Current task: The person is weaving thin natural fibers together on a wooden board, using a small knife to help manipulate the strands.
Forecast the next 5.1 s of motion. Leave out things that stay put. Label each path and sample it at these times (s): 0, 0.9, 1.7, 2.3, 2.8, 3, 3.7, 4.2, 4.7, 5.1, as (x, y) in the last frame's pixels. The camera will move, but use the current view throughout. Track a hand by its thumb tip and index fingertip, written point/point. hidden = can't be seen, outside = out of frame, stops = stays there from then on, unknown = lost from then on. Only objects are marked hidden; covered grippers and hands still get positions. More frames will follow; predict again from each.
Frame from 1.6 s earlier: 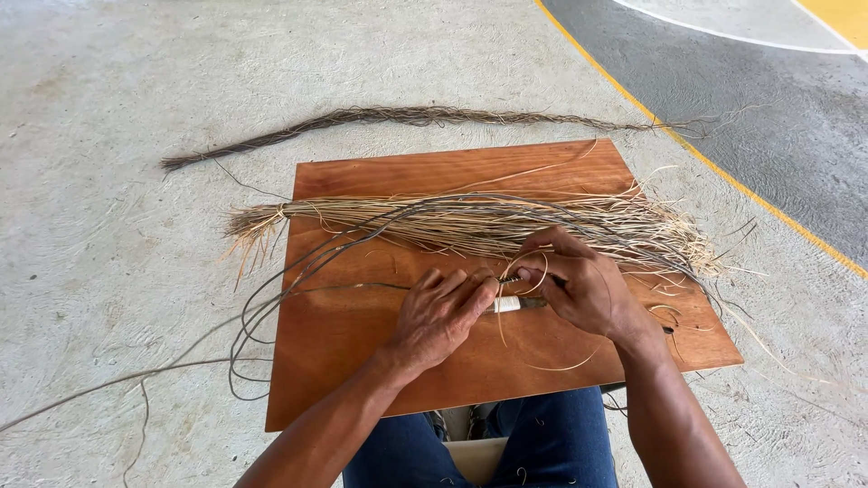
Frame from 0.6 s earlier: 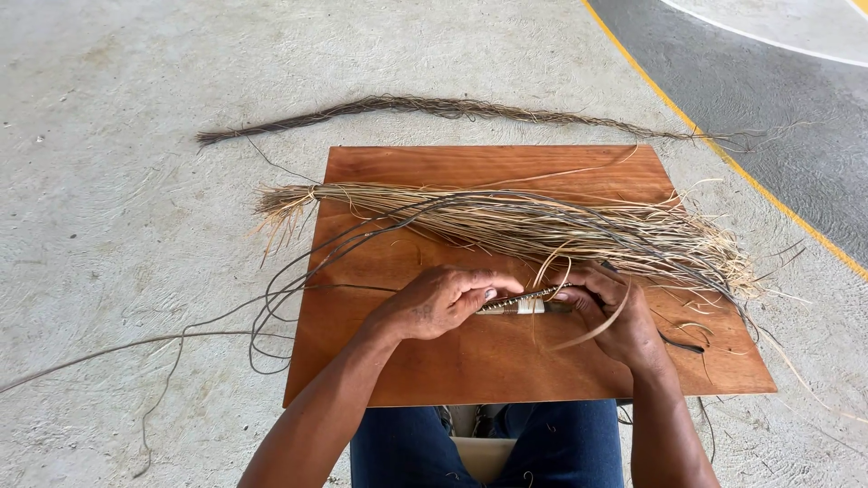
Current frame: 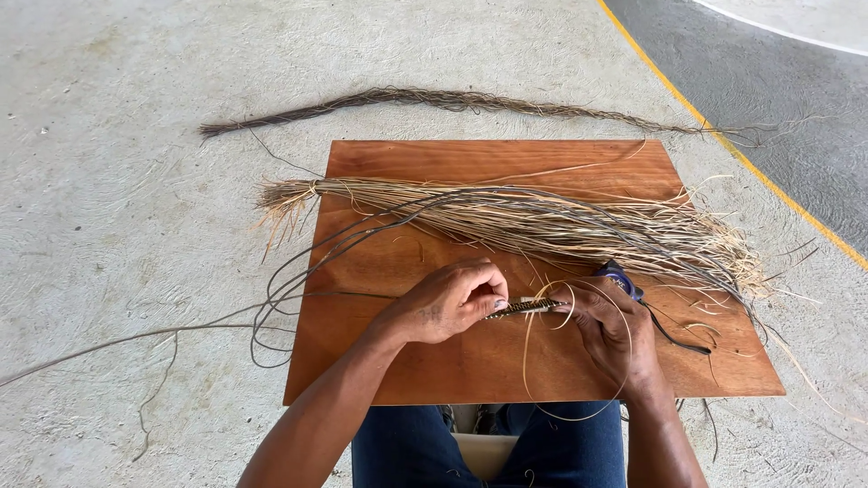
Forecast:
braided fiber strip with loose strands: (523, 308) (516, 297) (519, 306) (528, 282) (540, 274) (551, 266) (538, 257) (534, 263) (522, 274) (545, 288)
left hand: (502, 304)/(499, 302) (498, 283)/(493, 280) (484, 305)/(484, 290) (501, 290)/(491, 278) (515, 285)/(511, 271) (512, 273)/(514, 268) (505, 273)/(500, 268) (503, 269)/(502, 263) (511, 276)/(511, 273) (519, 289)/(517, 282)
right hand: (568, 308)/(556, 293) (559, 305)/(554, 286) (547, 315)/(545, 293) (566, 287)/(562, 275) (571, 279)/(568, 267) (573, 272)/(572, 258) (542, 299)/(541, 286) (542, 290)/(535, 283) (538, 279)/(536, 270) (560, 268)/(557, 263)

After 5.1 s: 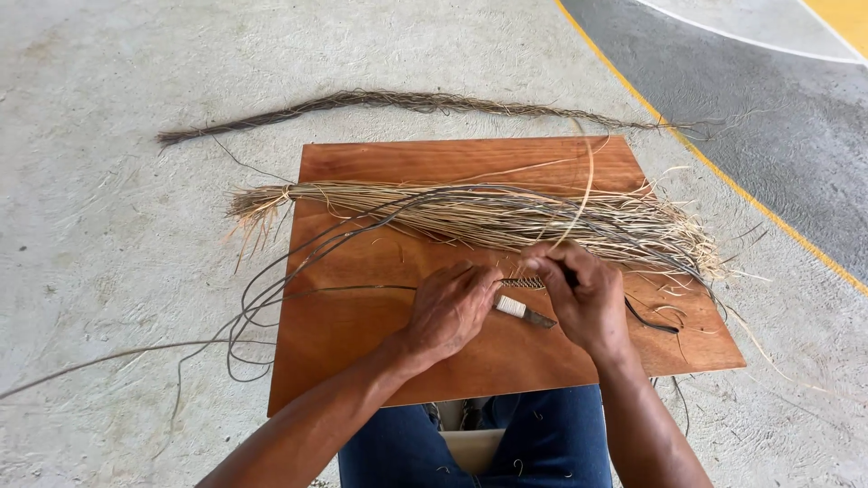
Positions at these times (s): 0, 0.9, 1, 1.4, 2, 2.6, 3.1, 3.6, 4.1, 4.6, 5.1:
braided fiber strip with loose strands: (521, 283) (502, 268) (503, 262) (516, 258) (513, 268) (509, 271) (507, 267) (508, 274) (500, 280) (516, 272) (518, 271)
left hand: (496, 285)/(494, 279) (483, 278)/(502, 246) (483, 278)/(501, 247) (477, 273)/(499, 245) (486, 287)/(495, 273) (491, 284)/(494, 277) (486, 285)/(492, 264) (490, 286)/(493, 268) (473, 286)/(480, 273) (500, 289)/(493, 277) (489, 292)/(485, 288)
right hand: (534, 263)/(532, 258) (508, 276)/(511, 259) (508, 278)/(500, 263) (642, 396)/(639, 390) (526, 259)/(522, 245) (516, 266)/(512, 257) (525, 268)/(522, 251) (524, 280)/(512, 258) (542, 296)/(516, 268) (542, 276)/(537, 251) (548, 279)/(548, 255)

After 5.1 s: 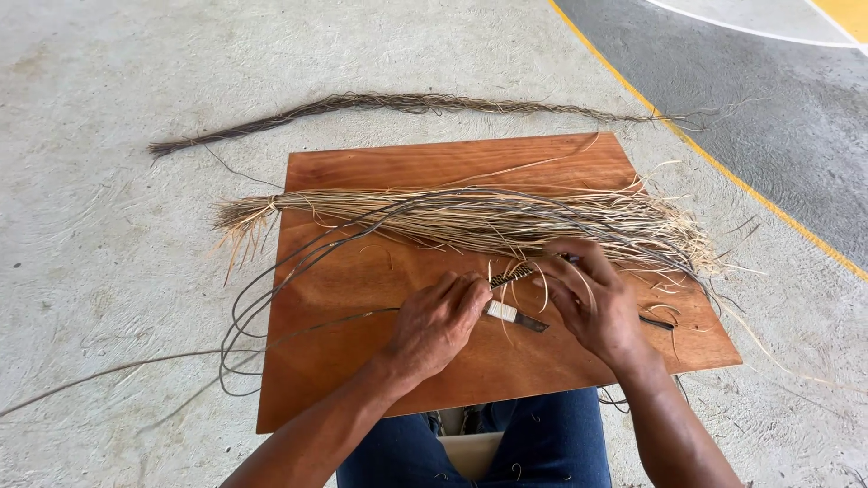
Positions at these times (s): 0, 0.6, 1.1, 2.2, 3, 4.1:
left hand: (483, 298)/(479, 294) (488, 301)/(486, 288) (483, 295)/(488, 287) (481, 291)/(502, 258) (479, 287)/(495, 257) (487, 299)/(484, 280)
right hand: (542, 284)/(541, 260) (532, 288)/(528, 275) (510, 303)/(513, 289) (506, 295)/(502, 278) (512, 294)/(513, 289) (546, 279)/(545, 267)

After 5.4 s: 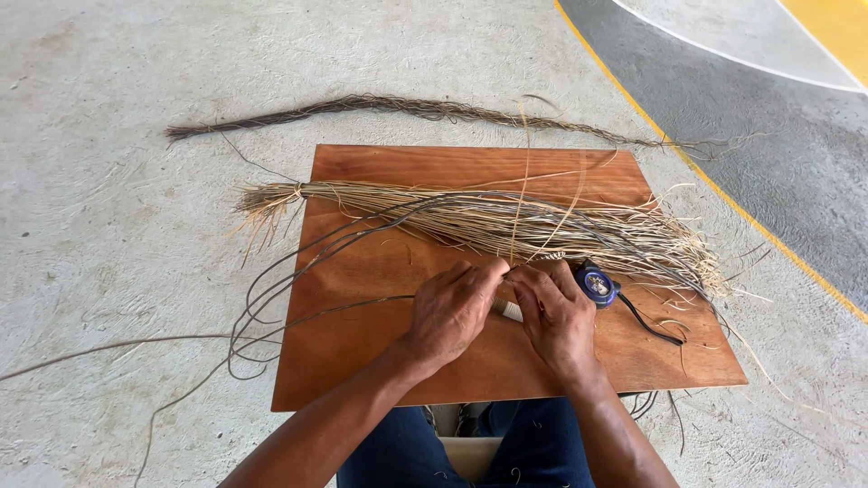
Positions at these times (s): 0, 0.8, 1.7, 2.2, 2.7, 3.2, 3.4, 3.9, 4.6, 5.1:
braided fiber strip with loose strands: (529, 262) (530, 254) (509, 271) (525, 265) (515, 289) (513, 276) (507, 276) (529, 258) (513, 264) (517, 262)
left hand: (500, 281)/(501, 265) (489, 287)/(502, 259) (490, 293)/(495, 266) (496, 280)/(493, 272) (499, 292)/(502, 284) (491, 288)/(507, 265) (492, 286)/(509, 259) (497, 272)/(504, 246) (494, 277)/(499, 263) (493, 280)/(496, 261)
right hand: (511, 284)/(512, 272) (572, 298)/(560, 275) (518, 265)/(514, 253) (555, 266)/(559, 243) (519, 274)/(519, 268) (518, 269)/(516, 262) (513, 288)/(513, 271) (573, 299)/(573, 290) (520, 273)/(519, 262) (505, 291)/(505, 270)

